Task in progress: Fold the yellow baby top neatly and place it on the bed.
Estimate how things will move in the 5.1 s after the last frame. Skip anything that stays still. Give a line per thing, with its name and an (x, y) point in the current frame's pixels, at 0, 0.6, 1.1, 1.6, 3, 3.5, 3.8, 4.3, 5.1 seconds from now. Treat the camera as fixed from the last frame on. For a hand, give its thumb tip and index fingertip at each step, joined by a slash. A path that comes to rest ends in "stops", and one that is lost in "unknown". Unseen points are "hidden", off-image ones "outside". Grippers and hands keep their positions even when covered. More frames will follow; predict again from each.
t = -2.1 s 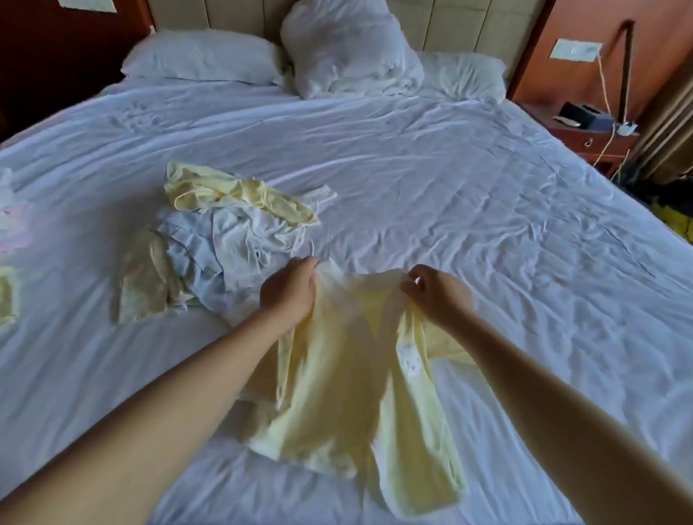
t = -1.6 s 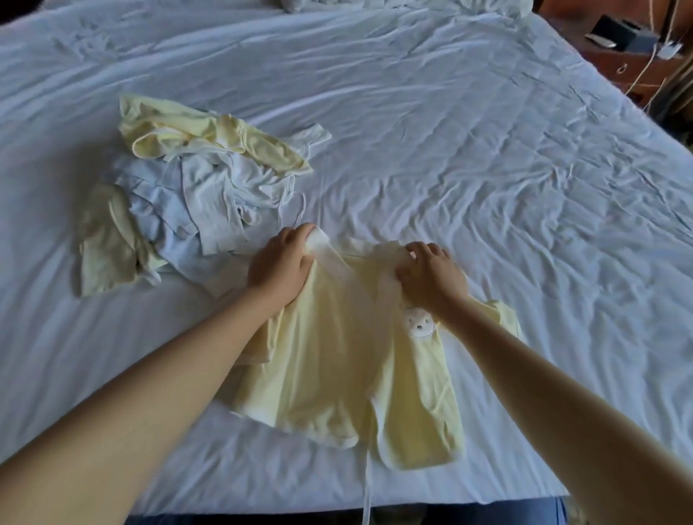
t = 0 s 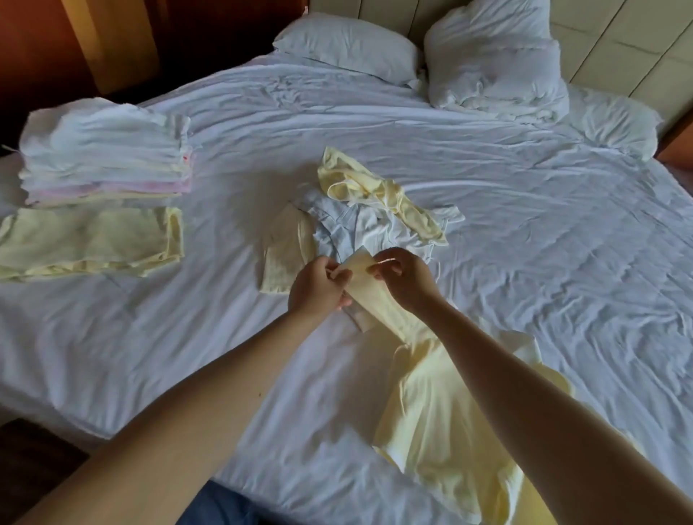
yellow baby top: (455, 406) (471, 418) (469, 408) (471, 415) (479, 403) (484, 404) (503, 407) (503, 419) (503, 427)
left hand: (348, 269)/(342, 272) (354, 343)/(341, 326) (398, 472)/(389, 421) (384, 449)/(400, 427) (502, 457)/(487, 450) (501, 455)/(498, 448) (523, 435)/(524, 439) (512, 417)/(516, 414) (533, 461)/(518, 405)
right hand: (380, 268)/(374, 264) (398, 333)/(380, 314) (449, 489)/(452, 461) (495, 489)/(473, 472) (629, 484)/(619, 474) (553, 457)/(543, 452) (642, 468)/(646, 463) (537, 455)/(521, 438) (552, 443)/(546, 441)

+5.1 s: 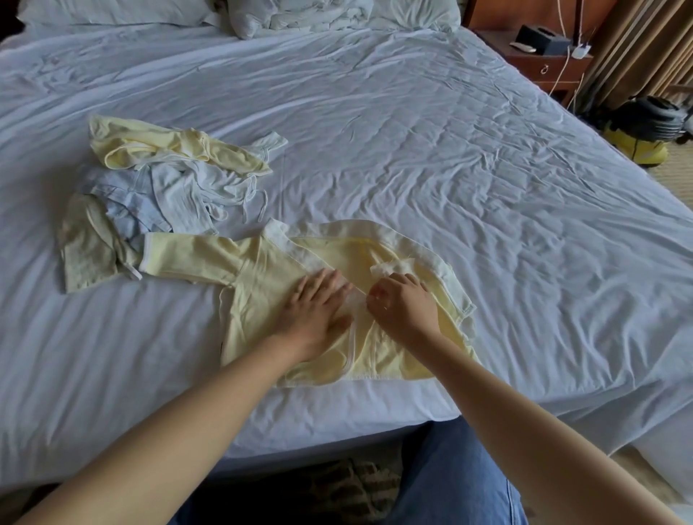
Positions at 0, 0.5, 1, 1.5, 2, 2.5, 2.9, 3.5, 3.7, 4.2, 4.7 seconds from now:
yellow baby top: (349, 303) (358, 304) (347, 298) (309, 317) (300, 312) (305, 315) (309, 317) (315, 309) (315, 312) (316, 313) (322, 313)
left hand: (355, 316)/(349, 280) (362, 315)/(355, 279) (387, 314)/(382, 282) (276, 232)/(310, 253) (288, 302)/(282, 298) (276, 319)/(254, 273) (276, 339)/(281, 308) (310, 269)/(304, 252) (331, 253)/(319, 246) (333, 248)/(329, 241) (374, 270)/(374, 250)
right hand: (372, 295)/(371, 296) (429, 306)/(430, 288) (459, 293)/(456, 297) (308, 248)/(301, 267) (324, 309)/(322, 304) (359, 368)/(345, 345) (364, 381)/(359, 376) (362, 247)/(350, 239) (355, 234)/(363, 225) (358, 227)/(366, 235) (401, 262)/(415, 267)

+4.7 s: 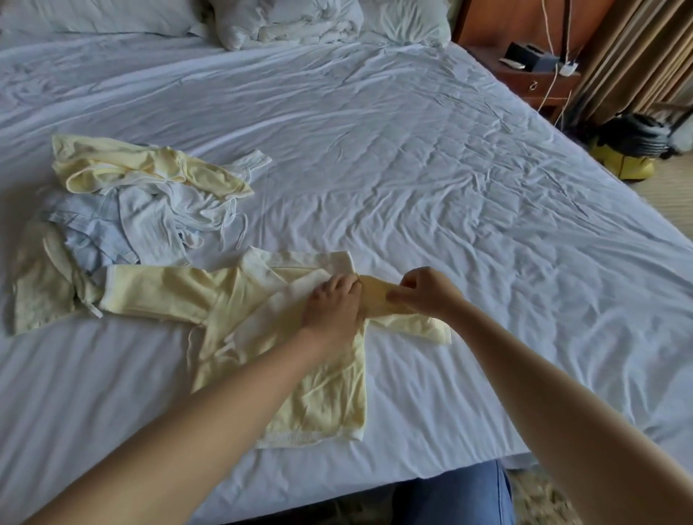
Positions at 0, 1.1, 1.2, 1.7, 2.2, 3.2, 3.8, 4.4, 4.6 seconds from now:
yellow baby top: (303, 352) (303, 360) (298, 352) (292, 350) (295, 355) (263, 361) (254, 359) (259, 362) (271, 361)
left hand: (360, 304)/(360, 281) (345, 288)/(353, 304) (315, 275)/(328, 281) (286, 296)/(276, 277) (288, 306)/(298, 291) (191, 351)/(194, 314) (187, 358)/(195, 325) (163, 331)/(154, 293) (215, 311)/(203, 273)
right hand: (389, 296)/(404, 302) (369, 263)/(376, 272) (337, 258)/(343, 265) (343, 266)/(330, 262) (314, 309)/(333, 274) (183, 295)/(175, 269) (118, 295)/(110, 297) (208, 260)/(201, 263) (264, 267)/(254, 264)

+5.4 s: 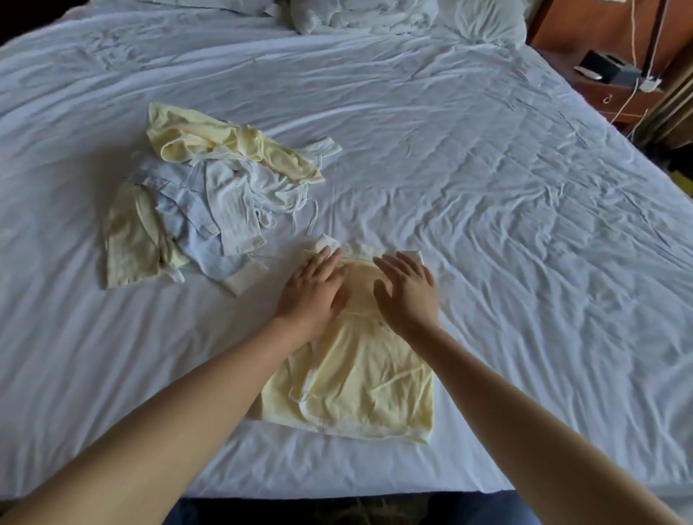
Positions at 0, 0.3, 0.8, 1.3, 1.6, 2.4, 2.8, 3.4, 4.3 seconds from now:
yellow baby top: (355, 344) (351, 347) (353, 340) (351, 340) (350, 365) (352, 365) (347, 363) (352, 360) (108, 328)
left hand: (349, 287)/(349, 265) (346, 290)/(337, 255) (321, 258)/(313, 240) (302, 286)/(295, 275) (282, 370)/(285, 366) (346, 387)/(347, 331) (326, 365)/(329, 332) (307, 364)/(308, 340) outside
right hand: (377, 281)/(377, 258) (372, 291)/(376, 261) (393, 280)/(406, 262) (421, 302)/(420, 303) (431, 382)/(416, 376) (379, 378)/(385, 330) (379, 378)/(389, 328) (408, 380)/(413, 340) (107, 352)/(110, 291)

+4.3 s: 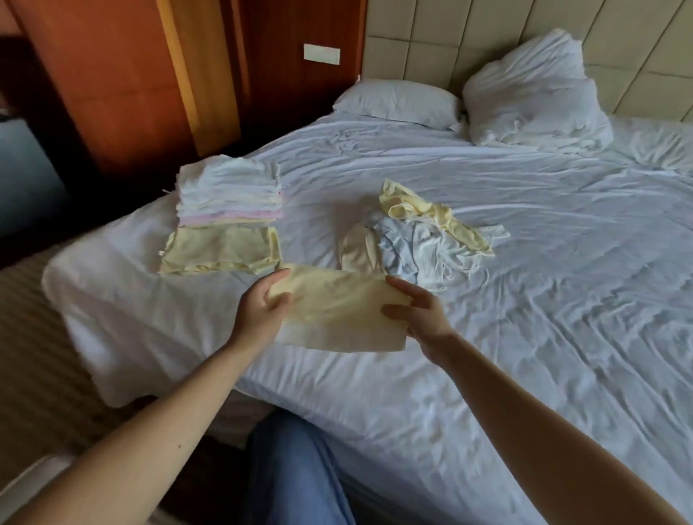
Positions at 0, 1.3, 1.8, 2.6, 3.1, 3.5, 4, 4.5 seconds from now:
yellow baby top: (341, 310) (221, 240) (225, 246) (237, 243) stops
yellow baby top: (431, 214) (431, 214) (431, 214) (431, 214) (431, 214) (422, 217) (446, 214) (501, 244)
left hand: (289, 293)/(291, 270) (197, 235)/(195, 228) (216, 244)/(207, 230) (356, 234)/(360, 212) (395, 217)/(398, 201) (391, 215)/(386, 218) (433, 148)/(435, 153) (613, 72)/(623, 77)
right hand: (380, 314)/(384, 281) (244, 231)/(242, 212) (238, 246)/(239, 230) (401, 237)/(391, 224) (421, 219)/(418, 206) (417, 218)/(414, 219) (470, 201)/(472, 209) (593, 154)/(629, 160)

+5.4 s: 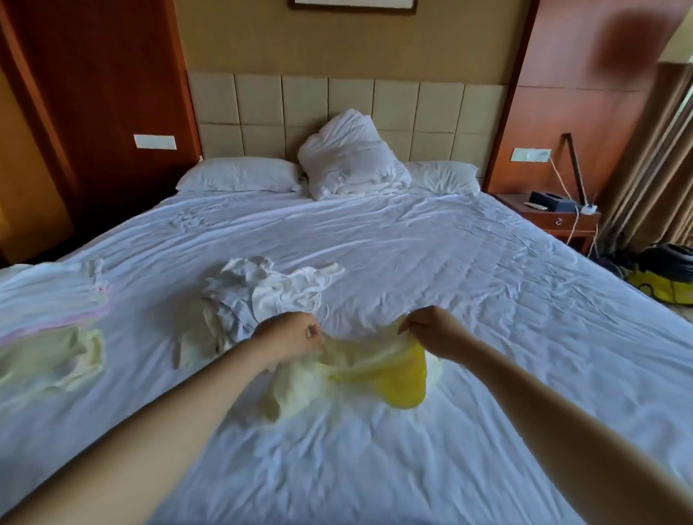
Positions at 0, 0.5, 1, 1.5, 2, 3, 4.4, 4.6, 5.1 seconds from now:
yellow baby top: (357, 368) (369, 414) (378, 429) (368, 427) (317, 365) (345, 278) (371, 343) (371, 399) (366, 413)
left hand: (317, 336)/(311, 341) (342, 392)/(337, 401) (357, 378)/(359, 361) (367, 316)/(372, 346) (343, 260)/(335, 256) (331, 165)/(316, 169) (312, 253)/(306, 256) (314, 300)/(302, 303) (336, 310)/(328, 315)
right hand: (413, 331)/(398, 337) (403, 383)/(396, 389) (405, 343)/(394, 325) (370, 338)/(373, 342) (377, 267)/(357, 249) (402, 219)/(397, 220) (421, 269)/(425, 279) (406, 306)/(414, 311) (390, 308)/(391, 308)

